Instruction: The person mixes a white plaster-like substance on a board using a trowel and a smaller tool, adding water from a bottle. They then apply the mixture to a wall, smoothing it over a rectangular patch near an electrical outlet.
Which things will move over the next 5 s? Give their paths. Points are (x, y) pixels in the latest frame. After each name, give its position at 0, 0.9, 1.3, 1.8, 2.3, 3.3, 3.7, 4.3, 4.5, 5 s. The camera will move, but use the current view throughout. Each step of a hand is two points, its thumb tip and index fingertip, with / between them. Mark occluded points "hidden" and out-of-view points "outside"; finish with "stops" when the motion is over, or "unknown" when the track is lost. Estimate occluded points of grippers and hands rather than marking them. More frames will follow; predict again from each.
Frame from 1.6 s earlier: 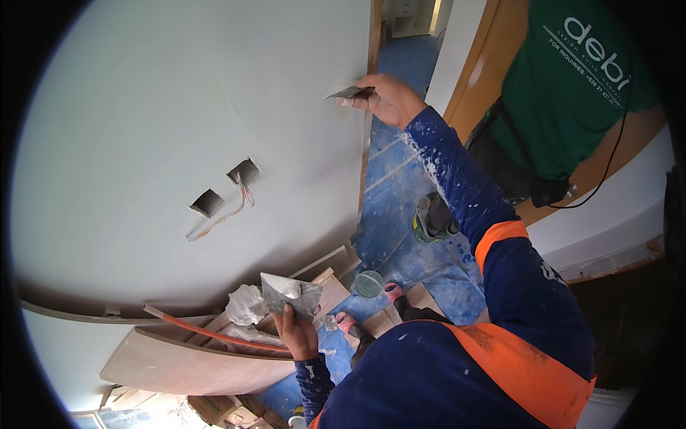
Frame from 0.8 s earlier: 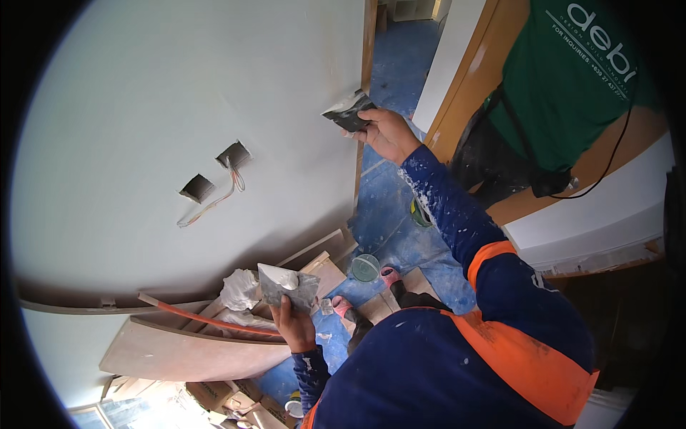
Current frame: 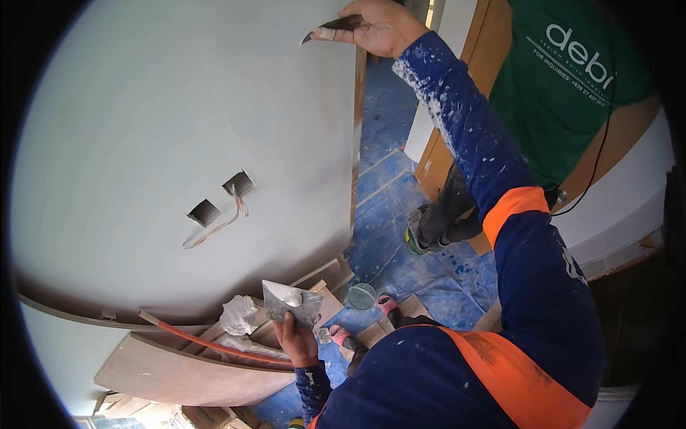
wide steel putty blade: (290, 304) (340, 209) (324, 251) (304, 278) (303, 281) (318, 255) (339, 203) (343, 225) (375, 202) (341, 240)
dark steel scraper with wooden handle: (330, 28) (379, 168) (336, 30) (322, 39) (319, 26) (344, 181) (374, 190) (420, 168) (404, 177) (382, 54)
left hand: (288, 315)/(278, 302) (327, 218)/(323, 194) (315, 261)/(308, 242) (298, 288)/(292, 272) (296, 292)/(291, 276) (310, 262)/(308, 247) (328, 214)/(321, 195) (345, 241)/(335, 222) (365, 215)/(364, 200) (336, 256)/(325, 238)
right hand: (339, 10)/(328, 15) (411, 176)/(383, 162) (368, 46)/(343, 21) (350, 54)/(327, 32) (346, 41)/(320, 17) (358, 193)/(347, 176) (392, 197)/(381, 180) (437, 177)/(415, 163) (424, 189)/(415, 168) (391, 72)/(389, 63)

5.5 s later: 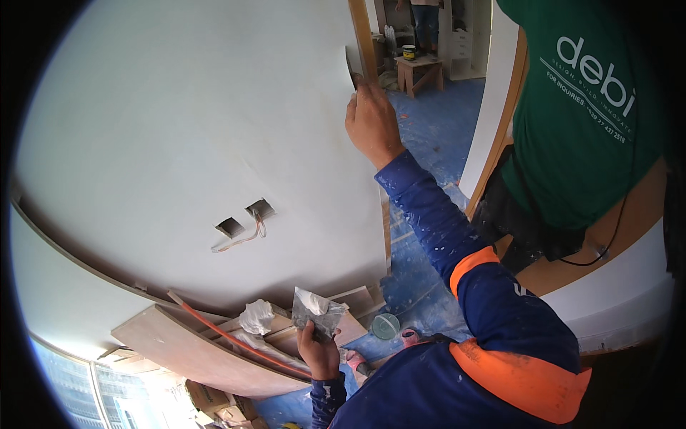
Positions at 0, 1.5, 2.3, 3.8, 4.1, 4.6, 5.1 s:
wide steel putty blade: (317, 313) (320, 286) (331, 311) (319, 321) (320, 317) (313, 328) (310, 327)
dark steel scraper with wooden handle: (353, 68) (326, 270) (322, 86) (359, 190) (341, 134) (332, 118) (356, 193)
left hand: (308, 323)/(310, 317) (325, 296)/(307, 280) (327, 319)/(321, 304) (314, 329)/(309, 315) (316, 325)/(313, 310) (308, 335)/(304, 322) (305, 333)/(302, 319)
right hand: (355, 96)/(356, 76) (336, 267)/(331, 272) (347, 99)/(325, 84) (373, 203)/(359, 189) (368, 149)/(343, 131) (357, 135)/(330, 117) (372, 209)/(357, 194)

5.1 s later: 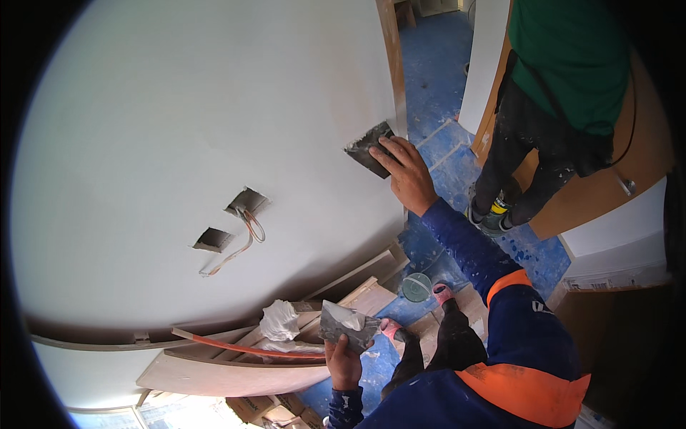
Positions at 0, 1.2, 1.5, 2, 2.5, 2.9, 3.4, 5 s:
wide steel putty blade: (348, 327) (421, 255) (417, 246) (447, 273) (394, 290) (351, 306) (343, 324) (445, 285)
dark steel scraper with wooden handle: (372, 149) (485, 207) (446, 235) (468, 242) (449, 237) (416, 266) (388, 296) (423, 247)
left hand: (345, 337)/(336, 320) (408, 289)/(418, 257) (412, 271)/(411, 250) (446, 288)/(448, 269) (386, 307)/(377, 287) (355, 324)/(341, 307) (343, 344)/(339, 323) (447, 304)/(446, 281)
right hand: (396, 165)/(374, 151) (503, 204)/(479, 198) (476, 242)/(464, 228) (486, 238)/(465, 238) (470, 257)/(448, 231) (438, 277)/(413, 254) (404, 303)/(383, 280) (463, 220)/(435, 235)

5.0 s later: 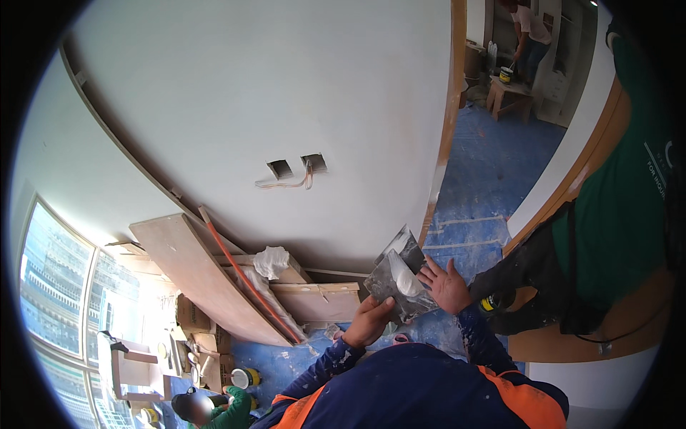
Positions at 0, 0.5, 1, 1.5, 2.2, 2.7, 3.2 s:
wide steel putty blade: (399, 287) (398, 290) (418, 300) (326, 252) (330, 281) (337, 292) (326, 275)
dark steel scraper with wooden handle: (401, 252) (399, 253) (422, 262) (408, 264) (383, 300) (398, 318) (366, 296)
left hand: (391, 299)/(402, 288) (387, 305)/(397, 292) (410, 311)/(422, 302) (323, 270)/(327, 252) (322, 297)/(334, 278) (330, 310)/(339, 292) (315, 287)/(332, 270)
right hand: (443, 265)/(420, 267) (447, 330)/(445, 330) (447, 269)/(429, 271) (425, 270)/(414, 262) (382, 314)/(392, 293) (395, 336)/(398, 312) (358, 319)/(372, 295)

